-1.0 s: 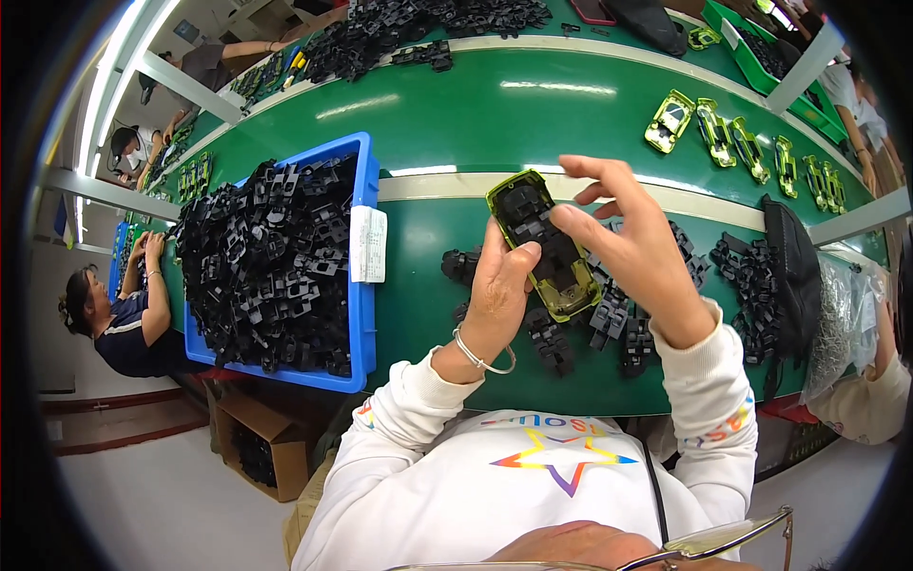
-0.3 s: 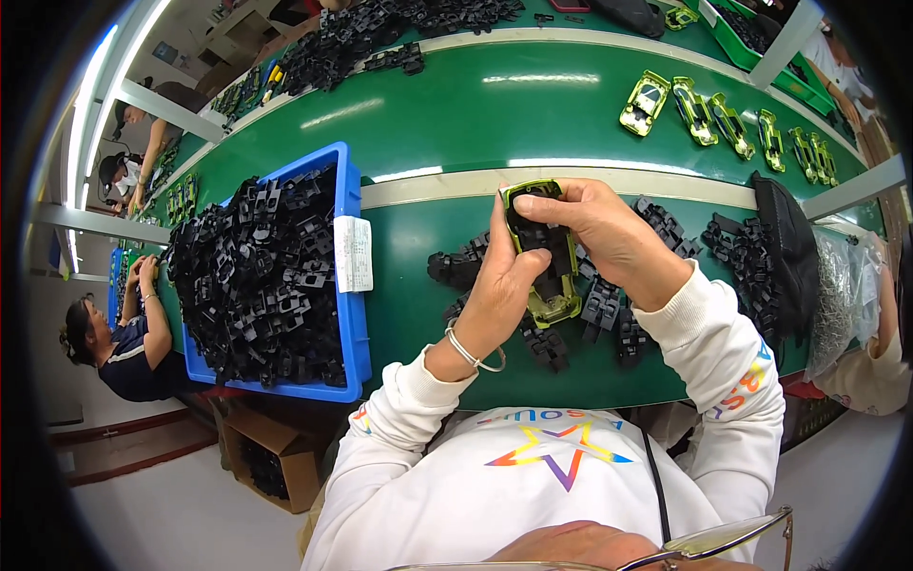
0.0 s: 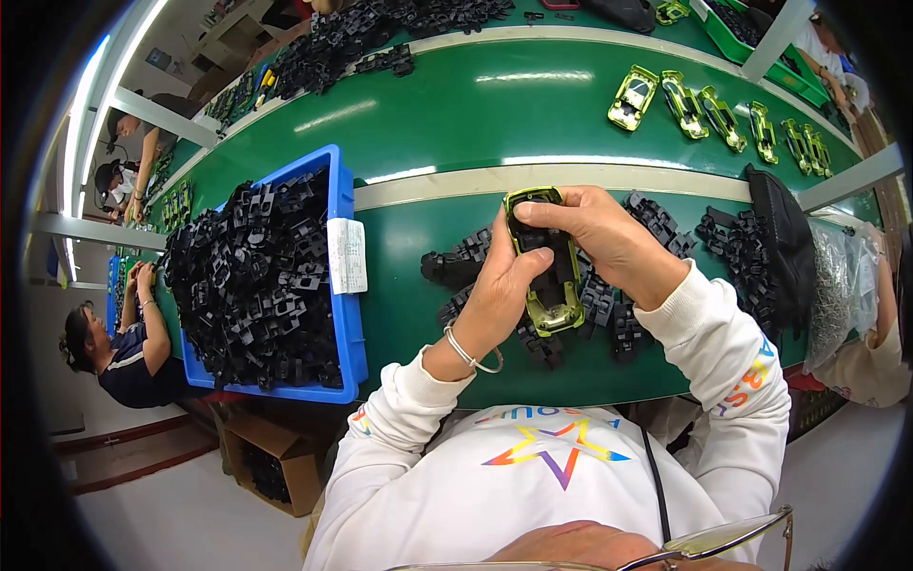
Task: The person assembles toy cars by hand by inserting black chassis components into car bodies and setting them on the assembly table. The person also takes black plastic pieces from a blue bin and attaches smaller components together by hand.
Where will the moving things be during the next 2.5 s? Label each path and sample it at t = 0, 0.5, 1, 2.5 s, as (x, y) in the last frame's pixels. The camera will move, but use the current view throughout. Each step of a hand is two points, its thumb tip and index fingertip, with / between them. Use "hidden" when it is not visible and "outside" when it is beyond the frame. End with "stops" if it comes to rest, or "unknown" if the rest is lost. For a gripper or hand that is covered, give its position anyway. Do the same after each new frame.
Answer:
lime green toy car body: (545, 261) (524, 241) (534, 252) (551, 266)
black plastic chassis insert: (542, 248) (521, 231) (529, 241) (548, 254)
left hand: (543, 254)/(533, 201) (498, 227)/(516, 189) (519, 246)/(523, 200) (541, 272)/(515, 201)
right hand: (522, 208)/(518, 216) (552, 281)/(518, 220) (564, 294)/(534, 234) (529, 212)/(517, 204)

